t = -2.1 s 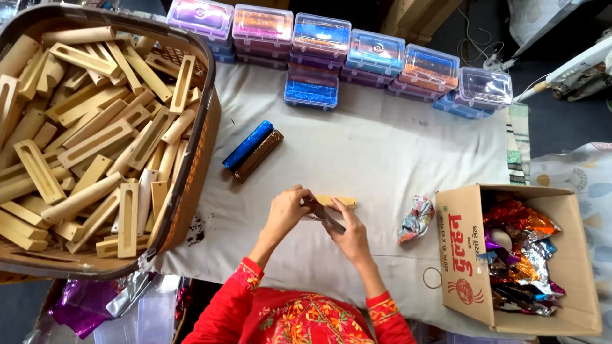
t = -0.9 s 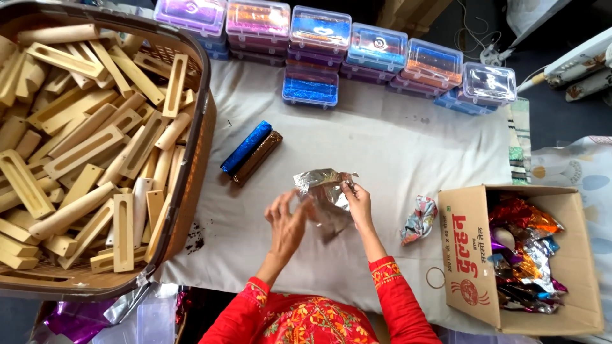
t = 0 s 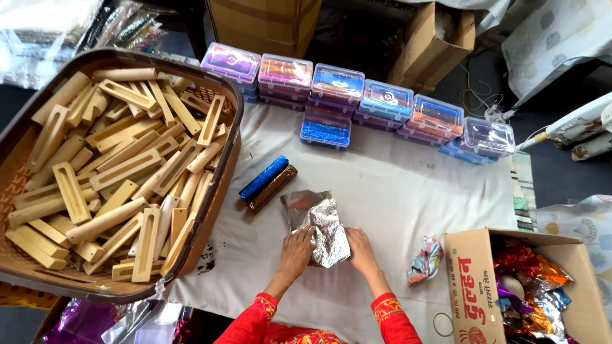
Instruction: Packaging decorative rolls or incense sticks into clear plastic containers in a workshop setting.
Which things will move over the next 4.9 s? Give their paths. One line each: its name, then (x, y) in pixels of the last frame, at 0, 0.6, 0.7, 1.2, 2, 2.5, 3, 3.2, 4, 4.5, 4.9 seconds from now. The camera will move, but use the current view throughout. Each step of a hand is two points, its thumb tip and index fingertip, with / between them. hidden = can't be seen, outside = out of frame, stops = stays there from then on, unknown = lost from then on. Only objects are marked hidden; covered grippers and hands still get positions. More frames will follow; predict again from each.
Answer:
bronze and silver foil sheet: (320, 226) (328, 246) (333, 245) (335, 223) (334, 252) (331, 254) (328, 254) (331, 251) (335, 250) (339, 252) (342, 255)
wooden block: hidden (369, 259) (382, 256) (335, 240) (331, 258) hidden hidden hidden hidden hidden hidden
left hand: (315, 245)/(312, 227) (319, 265)/(319, 239) (325, 263)/(326, 238) (322, 270)/(322, 227) (310, 269)/(308, 242) (307, 268)/(306, 243) (306, 269)/(301, 238) (307, 265)/(298, 237) (310, 270)/(320, 257) (315, 274)/(320, 266) (323, 269)/(323, 262)
right hand: (344, 247)/(342, 230) (371, 266)/(380, 254) (375, 266)/(387, 255) (333, 248)/(340, 238) (334, 267)/(337, 249) (336, 253)/(335, 242) (338, 248)/(341, 239) (333, 258)/(334, 248) (331, 256)/(332, 248) (336, 258)/(338, 249) (338, 265)/(340, 258)

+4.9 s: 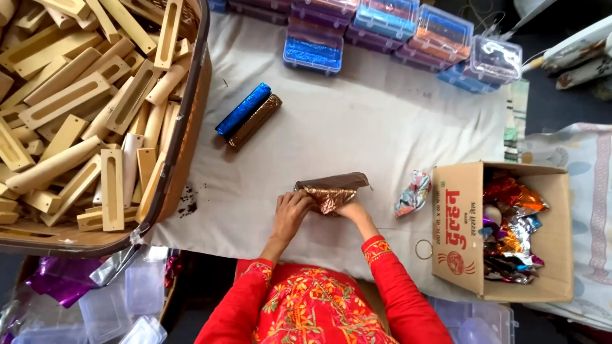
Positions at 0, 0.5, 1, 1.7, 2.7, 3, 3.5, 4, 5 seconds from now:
bronze and silver foil sheet: (330, 192) (331, 190) (331, 198) (326, 180) (328, 177) (329, 175) (318, 183) (318, 177) (320, 171)
left hand: (311, 207)/(311, 200) (309, 205)/(304, 188) (307, 202)/(316, 194) (316, 194)/(315, 187) (319, 197)/(311, 196) (317, 201)/(323, 183) (311, 201)/(313, 183) (298, 195)/(291, 174) (303, 180)/(294, 175)
right hand: (325, 202)/(328, 195) (324, 210)/(325, 201) (332, 205)/(331, 192) (331, 196)/(335, 190) (329, 203)/(333, 189) (332, 197)/(332, 186) (328, 202)/(334, 184) (328, 195)/(334, 178) (336, 180)/(345, 173)

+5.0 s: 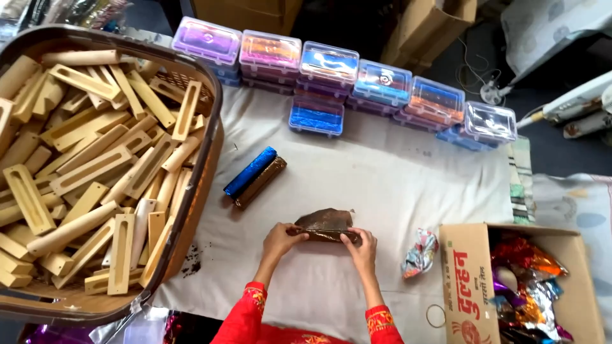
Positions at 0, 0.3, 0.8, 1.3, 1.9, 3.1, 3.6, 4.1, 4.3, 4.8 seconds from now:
bronze and silver foil sheet: (324, 227) (325, 233) (329, 237) (327, 239) (323, 247) (321, 252) (316, 250) (274, 209) (273, 201) (265, 196)
left hand: (308, 237)/(299, 231) (307, 237)/(300, 207) (311, 238)/(309, 231) (312, 236)/(311, 232) (313, 252)/(314, 237) (310, 256)/(313, 238) (308, 252)/(309, 238) (262, 222)/(256, 211) (261, 215)/(254, 204) (251, 206)/(242, 200)
right hand: (341, 236)/(350, 229) (340, 236)/(359, 220) (342, 238)/(360, 215) (341, 234)/(340, 229) (330, 244)/(330, 240) (327, 256)/(323, 244) (322, 253)/(320, 241) (333, 257)/(342, 241) stops

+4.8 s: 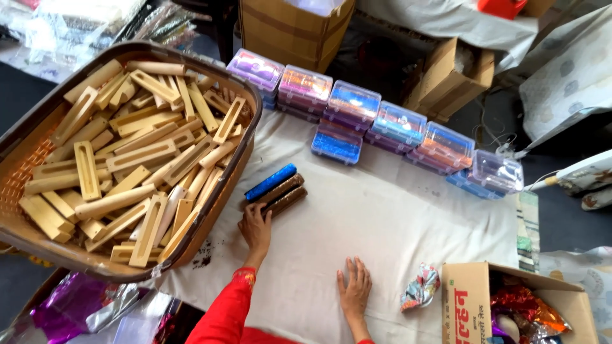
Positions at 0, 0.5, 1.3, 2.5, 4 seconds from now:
patterned cloth rag: (421, 289) (421, 289) (360, 277) (329, 269) (320, 259)
left hand: (270, 211)/(263, 204) (297, 276)/(301, 263) (330, 300)/(303, 263) (326, 262)/(328, 256) (316, 259)/(321, 244)
right hand: (340, 273)/(350, 258) (368, 276)/(376, 260) (366, 272)/(367, 266) (334, 276)/(330, 263) (325, 260)/(329, 246)

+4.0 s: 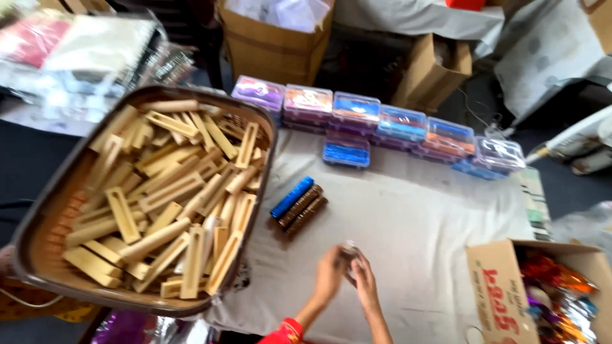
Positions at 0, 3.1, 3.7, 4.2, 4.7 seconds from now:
patterned cloth rag: (348, 261) (340, 279) (342, 274) (348, 276) (309, 287)
empty clear plastic container: hidden hidden hidden (515, 258) (355, 239)
left hand: (342, 262)/(344, 246) (349, 272)/(349, 276) (348, 268)/(349, 273) (355, 270)/(356, 272) (313, 276)/(315, 277)

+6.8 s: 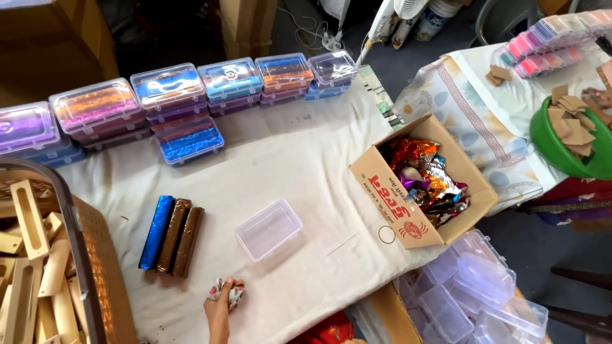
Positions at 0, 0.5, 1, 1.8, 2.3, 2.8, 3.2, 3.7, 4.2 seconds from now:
patterned cloth rag: (227, 292) (224, 295) (224, 296) (268, 272) (313, 256) (309, 258) (298, 272) (301, 271) (292, 294)
empty clear plastic container: (269, 231) (269, 231) (269, 231) (269, 231) (263, 243) (253, 251) (272, 250) (275, 253) (276, 244)
left hand: (229, 279)/(235, 282) (231, 280)/(236, 284) (229, 280)/(233, 284) (262, 280)/(243, 260) (262, 273)/(247, 258) (247, 277)/(258, 259) (274, 264)/(274, 243) (262, 279)/(261, 258) (266, 264)/(268, 254)

